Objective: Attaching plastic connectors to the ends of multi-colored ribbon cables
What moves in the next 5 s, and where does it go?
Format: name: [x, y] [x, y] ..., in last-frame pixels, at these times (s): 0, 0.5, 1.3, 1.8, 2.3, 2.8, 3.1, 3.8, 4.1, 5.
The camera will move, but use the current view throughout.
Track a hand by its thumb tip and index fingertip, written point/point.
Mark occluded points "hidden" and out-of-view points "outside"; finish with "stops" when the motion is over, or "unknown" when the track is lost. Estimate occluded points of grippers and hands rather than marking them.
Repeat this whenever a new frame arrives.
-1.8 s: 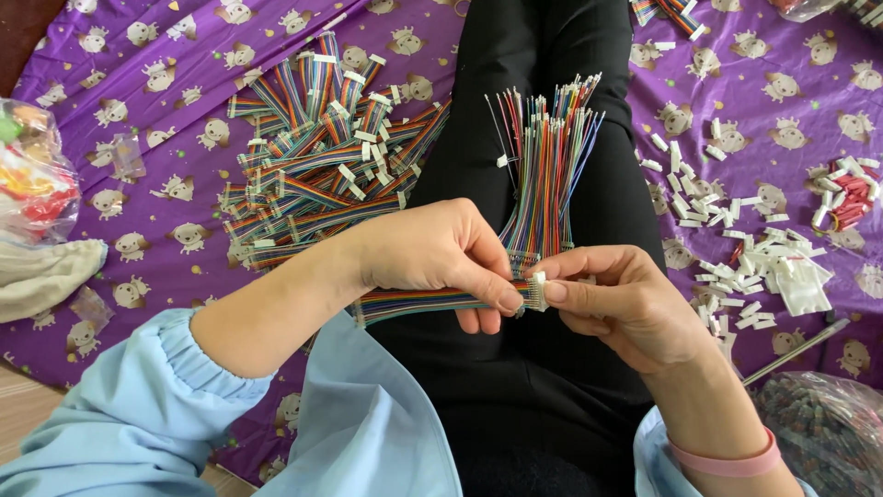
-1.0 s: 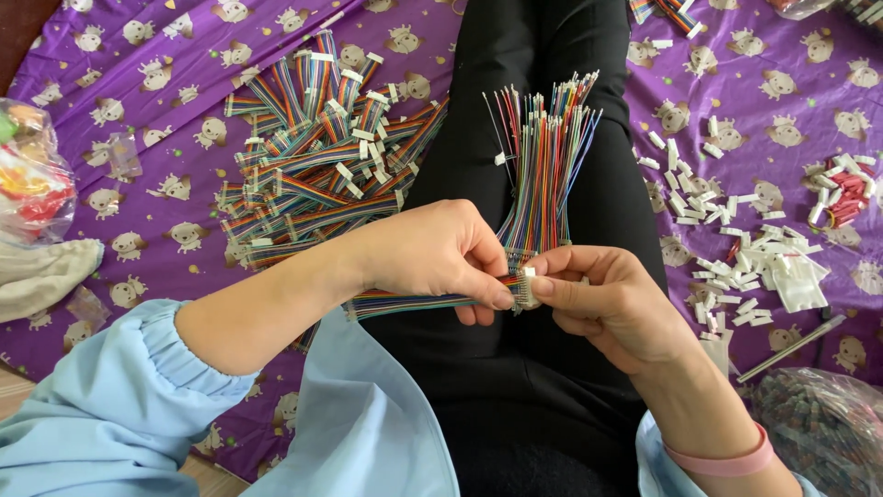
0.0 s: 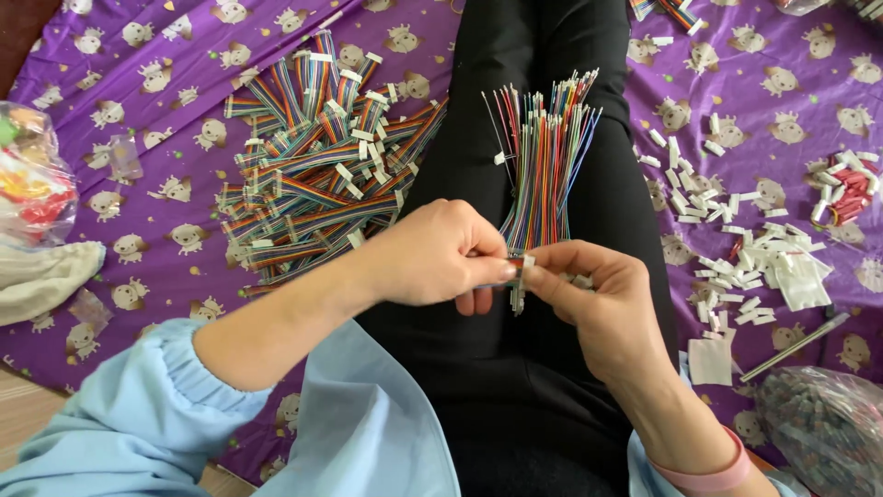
rainbow ribbon cable: [462, 279] [495, 255] [324, 300] [324, 300] [324, 300] [324, 300] [324, 300] [324, 300] [324, 300] hidden
rainbow ribbon cable: hidden hidden hidden hidden hidden [519, 185] [534, 177] [512, 173] [495, 172] [487, 279]
white plastic connector: [528, 265] [534, 248] [366, 271] [366, 271] [366, 271] [366, 271] [366, 271] [366, 271] [366, 271] hidden
left hand: [505, 275]/[509, 295] [511, 261]/[505, 271] [540, 259]/[499, 234] [523, 241]/[502, 244] [533, 249]/[496, 243] [511, 222]/[491, 229] [526, 238]/[514, 267] [534, 238]/[545, 231] [517, 188]/[533, 188] [552, 249]/[551, 248]
right hand: [518, 272]/[523, 257] [526, 255]/[532, 249] [552, 249]/[546, 255] [544, 247]/[535, 247] [547, 249]/[536, 247] [538, 239]/[526, 223] [527, 252]/[512, 232] [510, 271]/[516, 289] [509, 271]/[508, 278] [555, 203]/[541, 208]

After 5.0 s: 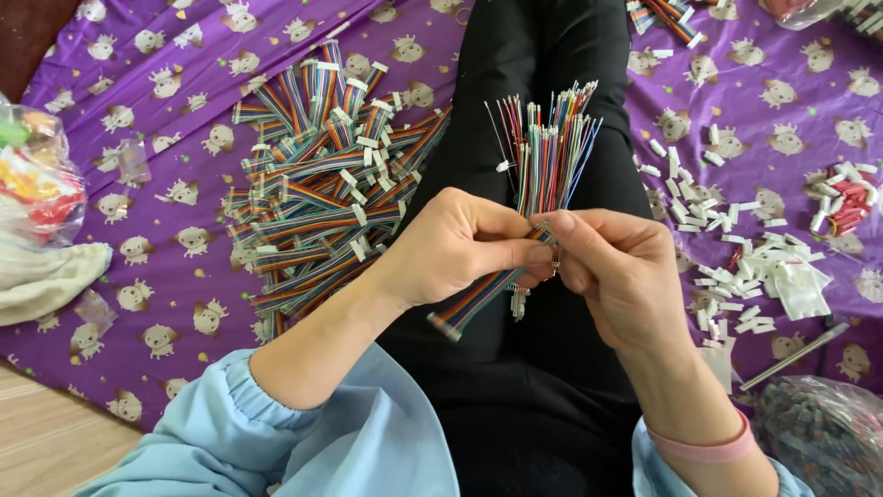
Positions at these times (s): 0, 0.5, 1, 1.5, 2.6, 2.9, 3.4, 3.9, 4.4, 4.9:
rainbow ribbon cable: [490, 286] [491, 288] [493, 292] [493, 294] [486, 298] [474, 269] [472, 290] [464, 305] [452, 294] [443, 300]
white plastic connector: hidden hidden hidden hidden hidden [562, 249] [539, 281] [540, 280] [546, 286] [537, 290]
handful of white plastic connectors: hidden hidden hidden hidden hidden [582, 275] [584, 305] [571, 311] [592, 311] [592, 299]
left hand: [554, 257]/[553, 257] [551, 262]/[551, 261] [548, 265]/[550, 265] [549, 264]/[548, 271] [547, 270]/[548, 268] [521, 239]/[524, 243] [530, 284]/[532, 285] [527, 314]/[526, 315] [520, 304]/[520, 303] [510, 307]/[511, 310]
right hand: [557, 212]/[543, 217] [558, 215]/[532, 219] [564, 223]/[536, 232] [563, 222]/[535, 232] [547, 226]/[529, 230] [584, 239]/[546, 212] [548, 285]/[541, 251] [548, 286]/[531, 277] [554, 288]/[536, 273] [543, 293]/[525, 280]

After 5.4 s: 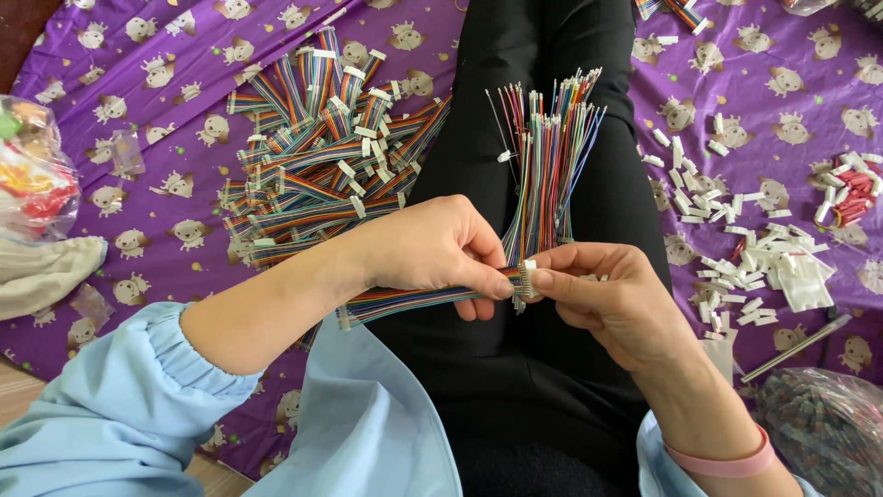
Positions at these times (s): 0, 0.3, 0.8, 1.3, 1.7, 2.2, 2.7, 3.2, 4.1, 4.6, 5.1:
rainbow ribbon cable: [436, 297] [432, 300] [469, 281] [496, 257] [484, 256] [379, 238] [332, 272] stops
rainbow ribbon cable: hidden hidden hidden hidden hidden hidden [514, 201] [490, 203] [501, 195] [543, 176] [478, 189]
white plastic connector: [530, 277] [525, 273] [527, 268] [532, 250] [521, 258] [446, 218] [369, 239] stops
left hand: [505, 293]/[507, 300] [510, 290]/[513, 296] [503, 279]/[505, 300] [512, 262]/[492, 279] [499, 264]/[489, 277] [431, 227]/[426, 231] [508, 254]/[482, 269] [505, 249]/[483, 276] [513, 244]/[528, 237] [532, 265]/[540, 277] [489, 167]/[510, 169]
right hand: [531, 279]/[525, 269] [523, 278]/[524, 266] [519, 277]/[522, 264] [524, 258]/[526, 250] [517, 262]/[517, 254] [558, 230]/[554, 237] [524, 280]/[521, 289] [510, 280]/[503, 268] [520, 271]/[493, 290] [524, 270]/[510, 283] [504, 279]/[499, 296]

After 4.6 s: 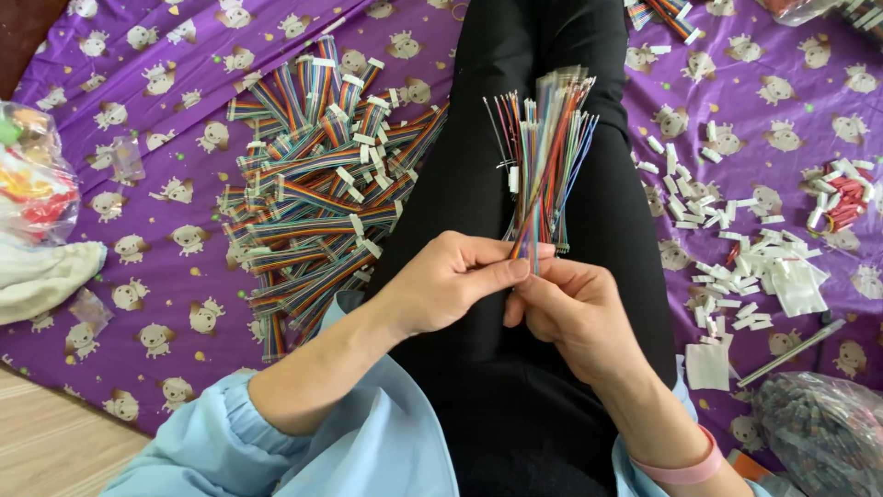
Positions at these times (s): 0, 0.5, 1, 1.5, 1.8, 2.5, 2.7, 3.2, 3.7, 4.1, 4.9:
rainbow ribbon cable: [539, 186] [476, 198] [481, 216] [487, 287] [484, 288] [486, 294] [487, 294] [452, 286] [453, 306] [451, 305] [440, 304]
white plastic connector: hidden hidden hidden hidden hidden hidden hidden [543, 256] [546, 280] [521, 275] [535, 295]
left hand: [530, 274]/[538, 286] [486, 178]/[507, 179] [485, 137]/[507, 147] [549, 266]/[551, 259] [546, 266]/[547, 263] [539, 269]/[540, 266] [539, 265]/[544, 263] [512, 265]/[517, 264] [513, 298]/[518, 294] [511, 306]/[515, 307] [503, 315]/[510, 316]
right hand: [522, 279]/[508, 292] [502, 288]/[497, 304] [496, 316]/[482, 314] [561, 213]/[539, 235] [563, 220]/[539, 256] [560, 226]/[532, 232] [563, 229]/[535, 233] [539, 269]/[522, 219] [523, 291]/[513, 264] [529, 291]/[515, 279] [546, 307]/[524, 285]

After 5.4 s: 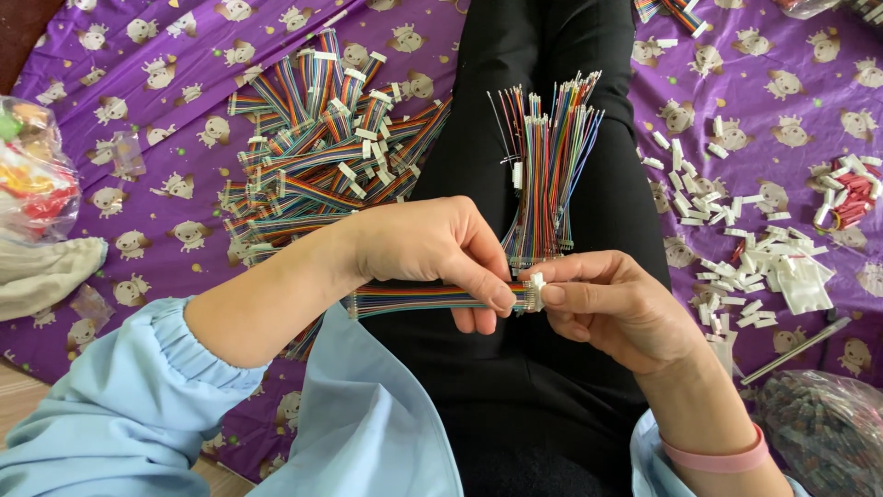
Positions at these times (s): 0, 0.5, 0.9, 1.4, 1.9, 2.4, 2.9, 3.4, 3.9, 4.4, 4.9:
white plastic connector: [537, 287] [536, 291] [545, 285] [557, 274] [546, 289] [533, 292] [528, 294] [526, 293] stops
right hand: [548, 299]/[529, 276] [550, 303]/[528, 281] [550, 289]/[530, 268] [569, 277]/[551, 263] [553, 295]/[542, 279] [537, 294]/[525, 278] [528, 307]/[521, 285] [529, 303]/[525, 285] [519, 300]/[521, 283] stops

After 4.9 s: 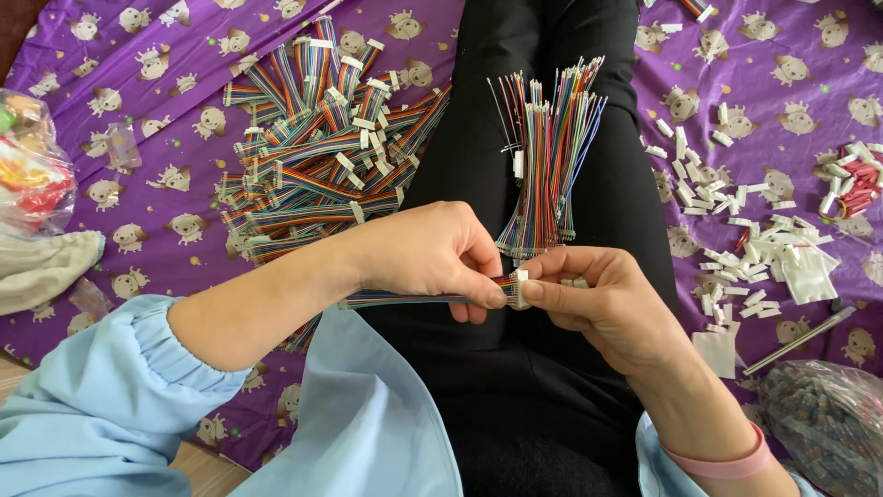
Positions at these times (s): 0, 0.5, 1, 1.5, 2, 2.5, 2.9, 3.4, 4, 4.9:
rainbow ribbon cable: [425, 295] [429, 302] [465, 290] [493, 254] [383, 220] [328, 218] stops
rainbow ribbon cable: hidden hidden hidden hidden hidden hidden [527, 176] [519, 158] [518, 165] [500, 273]
white plastic connector: [521, 286] [520, 279] [520, 282] [534, 256] [451, 204] [383, 212] stops
left hand: [500, 304]/[502, 307] [510, 294]/[513, 303] [497, 291]/[495, 313] [503, 262]/[505, 274] [430, 206]/[434, 222] [556, 246]/[503, 243] [507, 216]/[508, 228] [550, 248]/[554, 231] [541, 198]/[550, 202] [563, 247]/[562, 246]
right hand: [523, 294]/[523, 282] [518, 290]/[522, 276] [512, 291]/[517, 278] [527, 261]/[531, 250] [575, 231]/[570, 241] [532, 264]/[539, 250] [547, 235]/[536, 222] [536, 248]/[522, 248] [521, 262]/[521, 261] [571, 194]/[549, 194]

